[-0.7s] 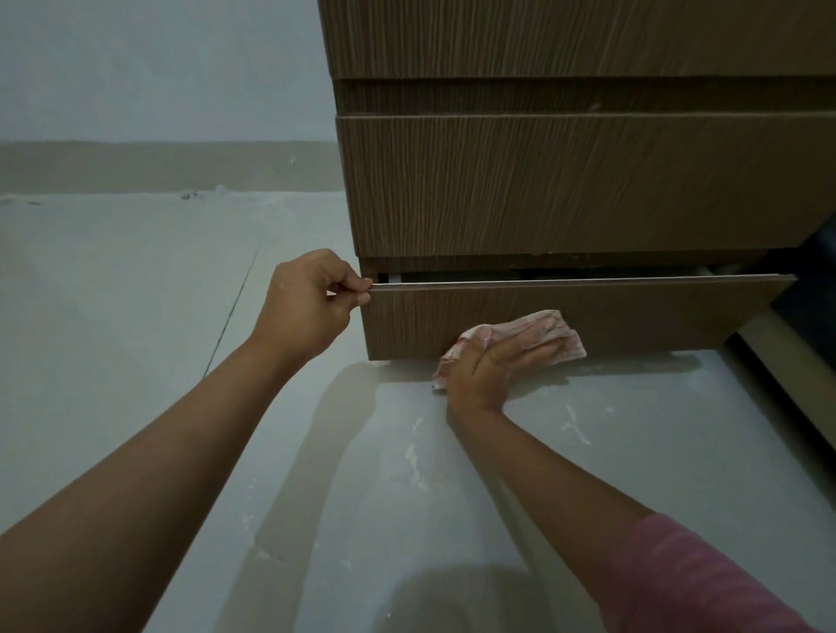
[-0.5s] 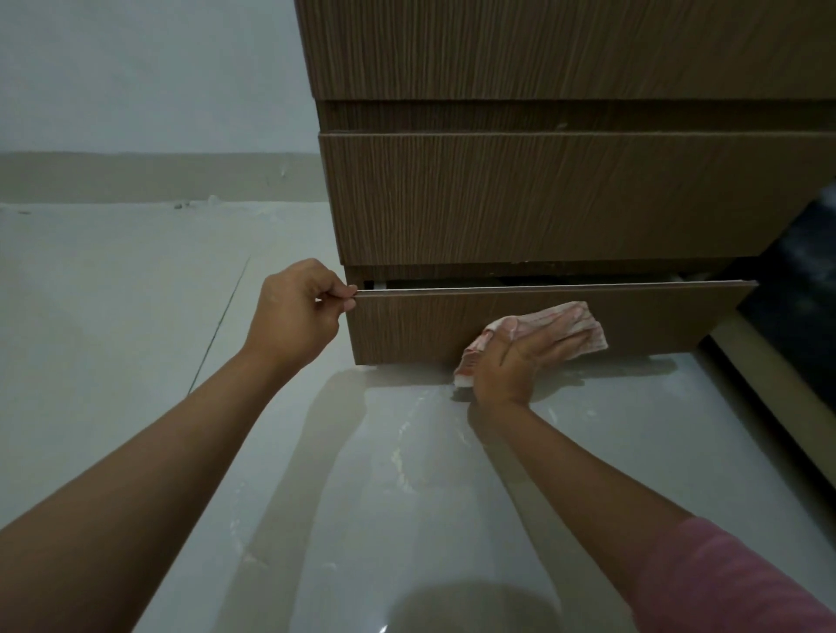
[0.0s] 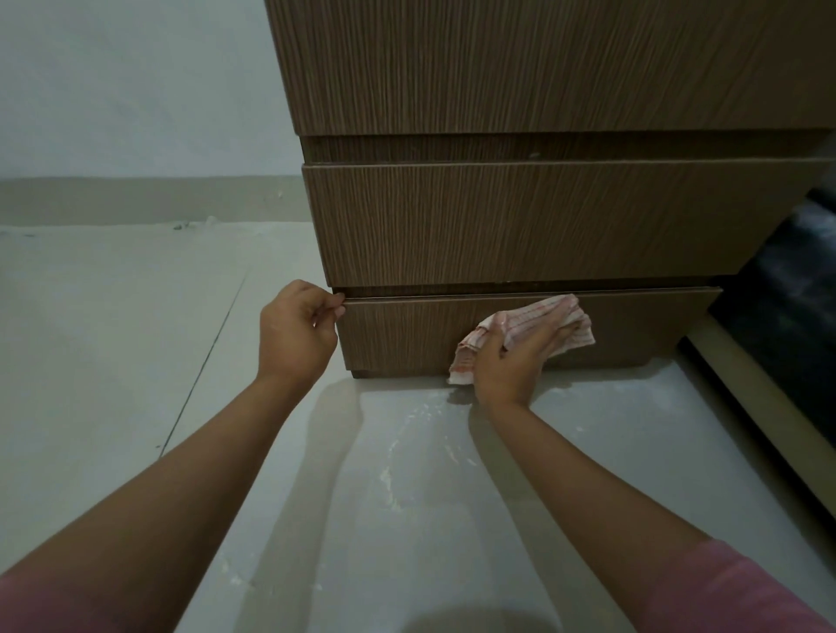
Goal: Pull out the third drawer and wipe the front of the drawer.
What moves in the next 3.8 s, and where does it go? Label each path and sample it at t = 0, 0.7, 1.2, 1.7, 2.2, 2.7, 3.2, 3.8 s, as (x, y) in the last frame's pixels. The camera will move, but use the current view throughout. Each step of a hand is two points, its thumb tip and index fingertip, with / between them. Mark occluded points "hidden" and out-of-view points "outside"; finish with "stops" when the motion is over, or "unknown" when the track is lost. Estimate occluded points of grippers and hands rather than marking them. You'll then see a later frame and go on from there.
red and white checked cloth: (522, 333) (446, 377) (434, 406) (451, 360) (524, 196) hidden hidden outside
left hand: (334, 306)/(338, 302) (426, 350)/(439, 325) (432, 363)/(455, 339) (425, 272)/(459, 240) (461, 128)/(482, 75) unknown
right hand: (501, 311)/(574, 298) (439, 361)/(475, 303) (417, 395)/(457, 303) (462, 361)/(507, 225) (550, 189)/(602, 72) unknown

